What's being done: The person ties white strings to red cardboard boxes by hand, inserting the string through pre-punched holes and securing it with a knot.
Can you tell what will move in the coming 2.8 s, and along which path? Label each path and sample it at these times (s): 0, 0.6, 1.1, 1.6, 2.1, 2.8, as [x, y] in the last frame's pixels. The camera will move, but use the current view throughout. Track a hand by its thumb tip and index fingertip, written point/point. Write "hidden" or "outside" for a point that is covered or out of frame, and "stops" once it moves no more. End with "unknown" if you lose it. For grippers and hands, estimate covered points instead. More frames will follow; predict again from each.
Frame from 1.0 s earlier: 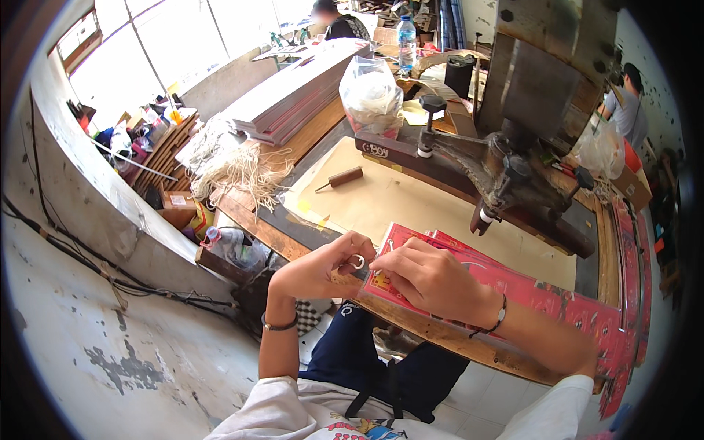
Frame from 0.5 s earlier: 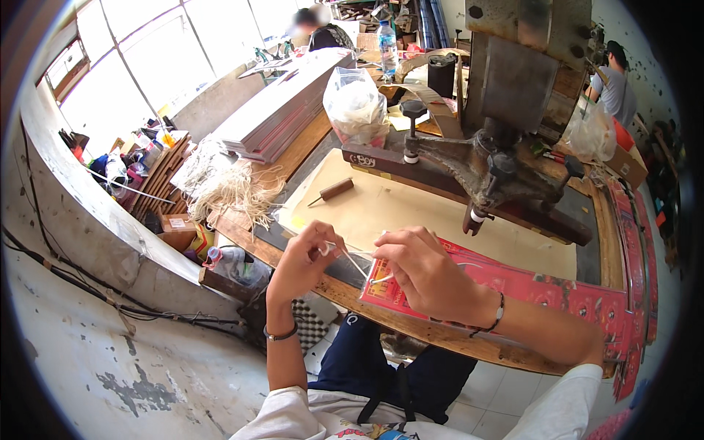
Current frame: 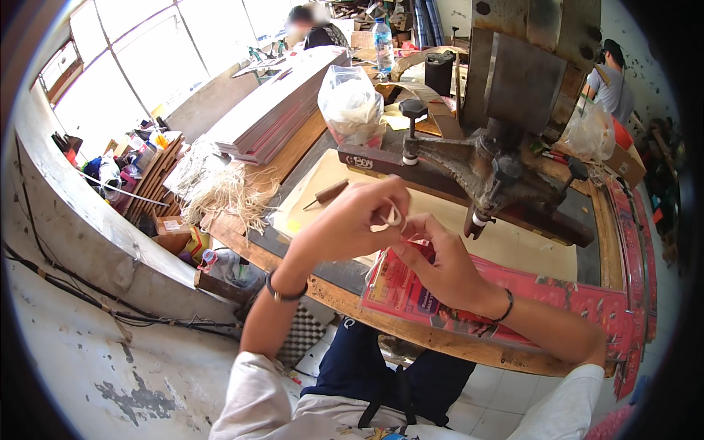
white string: [387, 233] [384, 253] [391, 246] [386, 251] [389, 250] [383, 243]
left hand: [395, 229]/[393, 214] [385, 218]/[391, 219] [393, 238]/[385, 225] [389, 234]/[376, 224] [392, 245]/[397, 236] [398, 231]/[391, 230]
right hand: [396, 250]/[397, 234] [409, 239]/[408, 241] [407, 234]/[407, 232] [404, 245]/[402, 241] [407, 239]/[404, 235] [406, 240]/[407, 219]

